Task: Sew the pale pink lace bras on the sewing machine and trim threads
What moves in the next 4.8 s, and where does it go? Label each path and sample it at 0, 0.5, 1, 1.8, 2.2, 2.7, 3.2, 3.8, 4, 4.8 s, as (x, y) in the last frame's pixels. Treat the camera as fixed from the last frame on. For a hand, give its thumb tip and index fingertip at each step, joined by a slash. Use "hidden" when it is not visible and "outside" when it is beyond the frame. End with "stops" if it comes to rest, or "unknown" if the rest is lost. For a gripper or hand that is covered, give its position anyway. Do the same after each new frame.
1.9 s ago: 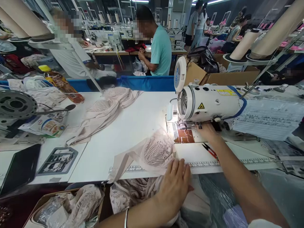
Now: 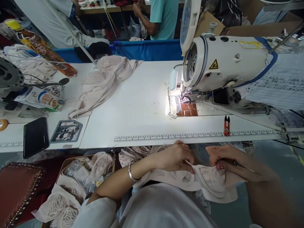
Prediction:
pale pink lace bra: (197, 177) (187, 169) (186, 167) (190, 175) (186, 172) (185, 176) (192, 173) (188, 170) stops
thin dark metal seam pick: (236, 164) (203, 157) (202, 161) hidden hidden hidden hidden hidden hidden hidden
left hand: (199, 173)/(196, 171) (192, 161)/(186, 165) (188, 156)/(185, 161) (192, 163)/(191, 171) (183, 158)/(177, 166) (187, 161)/(186, 167) (200, 169)/(195, 169) (194, 160)/(192, 161) stops
right hand: (215, 161)/(218, 171) (204, 156)/(195, 145) (200, 158)/(186, 154) (192, 158)/(184, 156) (226, 144)/(220, 152) (200, 152)/(200, 165) (194, 154)/(194, 161) (200, 155)/(187, 150) (199, 155)/(187, 149) (199, 156)/(185, 147)

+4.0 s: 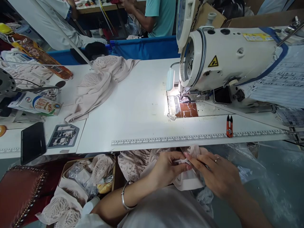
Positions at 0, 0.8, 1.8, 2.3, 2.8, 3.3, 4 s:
pale pink lace bra: (189, 174) (188, 175) (186, 174) (186, 175) (186, 174) (182, 176) (182, 180)
thin dark metal seam pick: hidden hidden (206, 165) (215, 157) (222, 150) (207, 169) hidden
left hand: (195, 166)/(193, 166) (196, 168)/(191, 167) (190, 168)/(187, 170) (192, 166)/(188, 169) (191, 169)/(185, 168) (192, 168)/(187, 167) (199, 173)/(189, 174)
right hand: (200, 160)/(187, 154) (199, 161)/(184, 152) (194, 156)/(193, 165) (202, 157)/(200, 168) (213, 145)/(213, 150) (196, 157)/(194, 163) (194, 163)/(195, 174)

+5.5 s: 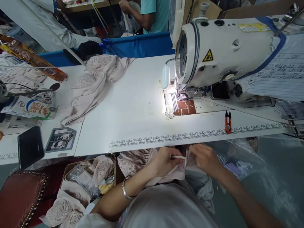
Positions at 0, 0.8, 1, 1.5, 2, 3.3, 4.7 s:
pale pink lace bra: (177, 172) (175, 171) (175, 171) (175, 171) (175, 171) (184, 174) (186, 174)
left hand: (180, 161)/(184, 165) (185, 156)/(188, 158) (186, 156)/(188, 158) (186, 155)/(187, 158) (187, 156)/(188, 158) (194, 164)/(184, 172) (187, 161)/(188, 168)
right hand: (197, 156)/(193, 164) (197, 155)/(187, 150) (196, 156)/(186, 150) (196, 156)/(185, 150) (196, 158)/(185, 149) (198, 158)/(194, 156) (202, 155)/(201, 162)

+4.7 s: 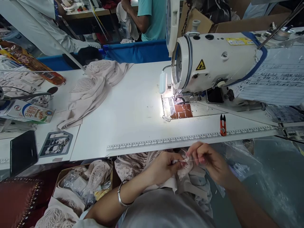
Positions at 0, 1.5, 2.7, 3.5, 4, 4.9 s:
left hand: (184, 164)/(185, 171) (189, 163)/(188, 170) (197, 168)/(192, 176) (187, 162)/(188, 173) (192, 162)/(184, 168) (189, 158)/(188, 165)
right hand: (198, 157)/(197, 164) (194, 162)/(182, 151) (211, 143)/(222, 164) (199, 157)/(202, 170) (203, 157)/(190, 149) (199, 157)/(186, 149)

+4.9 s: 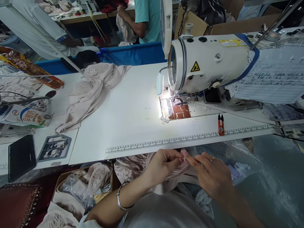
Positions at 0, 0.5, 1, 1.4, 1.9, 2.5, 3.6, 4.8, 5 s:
pale pink lace bra: (180, 174) (182, 177) (179, 174) (179, 174) (179, 173) (178, 175) (185, 163) (182, 177) (179, 175)
left hand: (187, 158)/(187, 165) (190, 164)/(191, 168) (184, 162)/(181, 170) (184, 162)/(187, 168) (184, 159)/(185, 165) (184, 162)/(180, 167) (178, 166)/(178, 175) (179, 169)/(173, 178) (180, 167)/(177, 175)
right hand: (197, 158)/(184, 150) (192, 164)/(181, 150) (209, 152)/(205, 158) (193, 155)/(193, 162) (187, 158)/(190, 164) (190, 159)/(189, 171) (194, 161)/(180, 152) unknown

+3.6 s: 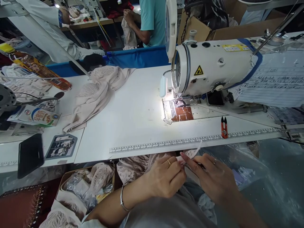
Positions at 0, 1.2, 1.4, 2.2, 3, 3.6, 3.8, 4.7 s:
pale pink lace bra: (188, 165) (185, 179) (182, 177) (193, 194) (181, 182) (181, 182) (181, 184) (178, 182)
left hand: (181, 168)/(181, 176) (181, 170)/(175, 179) (182, 169)/(180, 177) (202, 187)/(199, 187) (192, 163)/(192, 171) (194, 164)/(194, 171) (196, 171)/(194, 181) (189, 162)/(188, 172)

